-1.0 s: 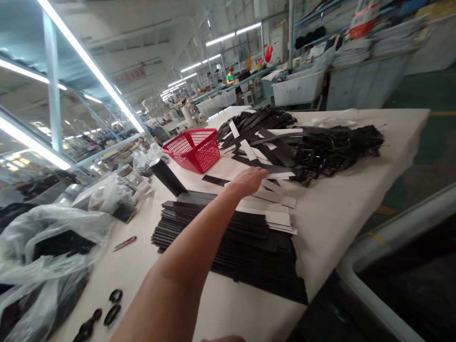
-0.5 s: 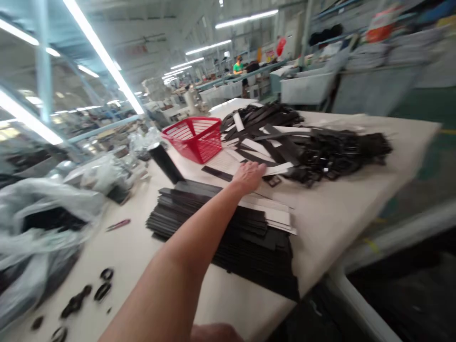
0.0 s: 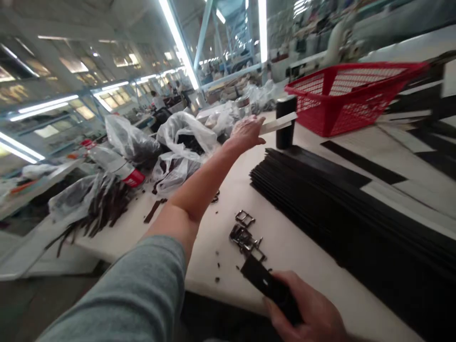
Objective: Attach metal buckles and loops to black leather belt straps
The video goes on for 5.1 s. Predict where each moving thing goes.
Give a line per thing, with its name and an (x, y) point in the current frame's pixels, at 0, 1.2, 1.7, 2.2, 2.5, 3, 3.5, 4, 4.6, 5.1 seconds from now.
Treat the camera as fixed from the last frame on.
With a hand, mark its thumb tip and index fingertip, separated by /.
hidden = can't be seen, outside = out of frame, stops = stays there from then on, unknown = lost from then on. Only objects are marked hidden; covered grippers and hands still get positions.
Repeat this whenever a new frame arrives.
black leather belt strap: (271, 288) (207, 327) (273, 315) (276, 307) (278, 303) (279, 299) (265, 291) (242, 299) (239, 295) (230, 293)
white paper strip: (276, 123) (234, 153) stops
black leather keeper loop: (212, 202) (212, 202) (214, 199) (219, 207) (230, 221) (221, 209) stops
metal belt buckle: hidden hidden hidden hidden hidden (241, 234) (231, 234) (223, 264) (228, 290) (235, 303)
left hand: (266, 140)/(264, 124) (179, 297)/(190, 306) (210, 203)/(214, 200) (215, 210)/(215, 209) (226, 220)/(225, 219) (243, 240)/(236, 227) (226, 232)/(232, 232) (219, 254)/(227, 253) (224, 285)/(232, 284) (227, 308)/(234, 302)
right hand: (275, 297)/(272, 284) (212, 324)/(214, 320) (268, 321)/(270, 314) unknown

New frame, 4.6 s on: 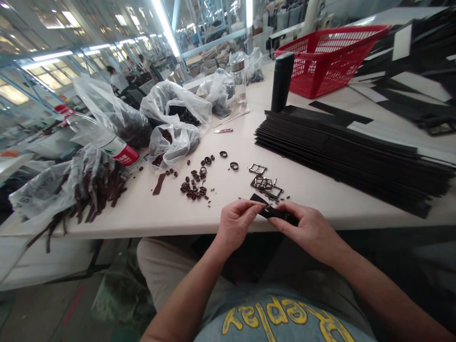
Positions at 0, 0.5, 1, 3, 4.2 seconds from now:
black leather belt strap: (273, 212) (266, 211) (264, 214) (284, 256) (268, 181)
metal belt buckle: (265, 209) (272, 216) (269, 222) hidden (274, 210)
left hand: (262, 205)/(266, 206) (269, 219)/(271, 216) (264, 215)/(261, 209) (276, 265)/(283, 269) (279, 221)/(280, 223)
right hand: (272, 217)/(273, 218) (273, 226)/(270, 230) (271, 227)/(268, 232) unknown

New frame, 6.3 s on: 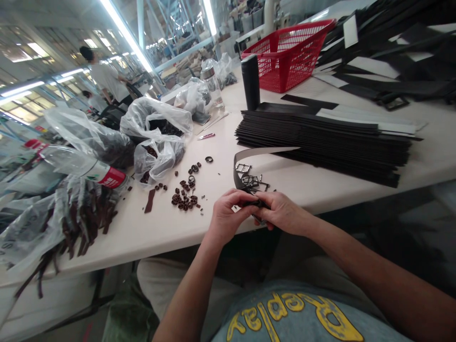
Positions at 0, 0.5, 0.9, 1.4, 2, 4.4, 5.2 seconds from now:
black leather belt strap: (238, 176) (241, 175) (241, 177) (239, 183) (219, 195) hidden hidden
metal belt buckle: (259, 204) (259, 203) (258, 207) (263, 225) (255, 234) hidden hidden
black leather belt strap: hidden hidden hidden hidden hidden (336, 117) (328, 89)
left hand: (258, 208)/(256, 202) (255, 208)/(255, 202) (251, 210)/(256, 206) (229, 196)/(239, 198) (239, 210)/(249, 205) (251, 226)/(252, 216) unknown
right hand: (251, 210)/(249, 211) (258, 212)/(252, 207) (256, 215)/(252, 209) (248, 210)/(250, 214) (243, 220)/(238, 217) (350, 114)/(356, 110) (370, 88)/(369, 89)

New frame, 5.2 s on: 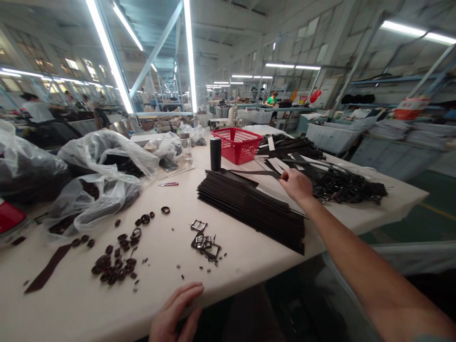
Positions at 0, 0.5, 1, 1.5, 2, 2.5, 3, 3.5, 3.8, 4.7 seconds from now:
black leather belt strap: (262, 173) (232, 227) (213, 259) (197, 292) (195, 299) (195, 305) (206, 312) (211, 283) (223, 274) (209, 266)
black leather keeper loop: hidden hidden hidden (134, 235) (134, 235) (134, 235) (134, 235) (134, 235) (135, 231) (174, 268)
right hand: (282, 180)/(282, 180) (266, 235)/(266, 232) (265, 274)/(262, 273) (194, 307)/(196, 276) (195, 311)/(194, 286) (195, 309)/(193, 308) (199, 309)/(199, 315) (210, 290)/(210, 286) (221, 279)/(221, 272) (210, 270)/(209, 269)

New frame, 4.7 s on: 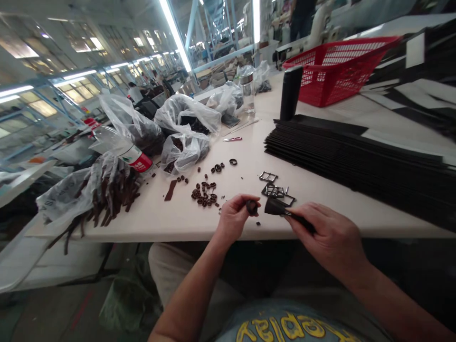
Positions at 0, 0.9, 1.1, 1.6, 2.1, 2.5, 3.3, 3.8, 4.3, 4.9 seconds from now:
black leather belt strap: (286, 213) (280, 230) (281, 233) (279, 236) (284, 239) (290, 239) (316, 230) (306, 229) (302, 220) (312, 252)
black leather keeper loop: (252, 207) (276, 226) (279, 231) hidden hidden hidden hidden hidden hidden hidden
metal belt buckle: (271, 191) (271, 191) (271, 191) (271, 191) (271, 191) (271, 191) (268, 191) (261, 201) (283, 227) (283, 219)
left hand: (257, 203)/(257, 201) (277, 226)/(277, 216) (277, 224)/(282, 217) (288, 236)/(292, 228) (275, 227)/(267, 214) (280, 228)/(274, 220) (267, 187)/(266, 190) (258, 200)/(255, 202) (273, 224)/(274, 225) (273, 221)/(278, 219)
right hand: (289, 216)/(287, 215) (286, 232)/(283, 235) (283, 239)/(281, 226) (287, 246)/(280, 241) (286, 247)/(285, 225) (292, 241)/(288, 232) (316, 233)/(312, 226) (300, 233)/(293, 227) (297, 226)/(292, 219) (304, 246)/(291, 249)

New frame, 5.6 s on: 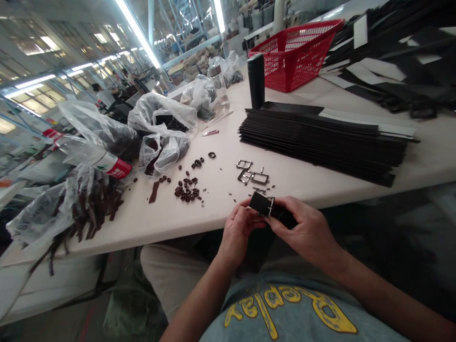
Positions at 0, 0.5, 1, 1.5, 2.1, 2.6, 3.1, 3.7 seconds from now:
black leather belt strap: (274, 210) (265, 213) (264, 234) (258, 230) (254, 223) (252, 221) (251, 221) (259, 222)
metal belt buckle: (262, 206) (259, 212) (249, 219) (249, 227) (254, 221) (253, 219) (256, 220) (262, 220)
left hand: (245, 206)/(252, 201) (258, 211)/(255, 204) (249, 220)/(251, 211) (252, 230)/(252, 222) (254, 226)/(254, 219) (254, 223)/(253, 218) (259, 226)/(259, 222) (254, 220)/(262, 220)
right hand: (272, 214)/(270, 205) (264, 219)/(264, 209) (266, 225)/(260, 232) (260, 237)/(259, 242) (253, 229)/(267, 238) (260, 241)/(264, 251) (259, 242)/(268, 255) (257, 228)/(260, 243)

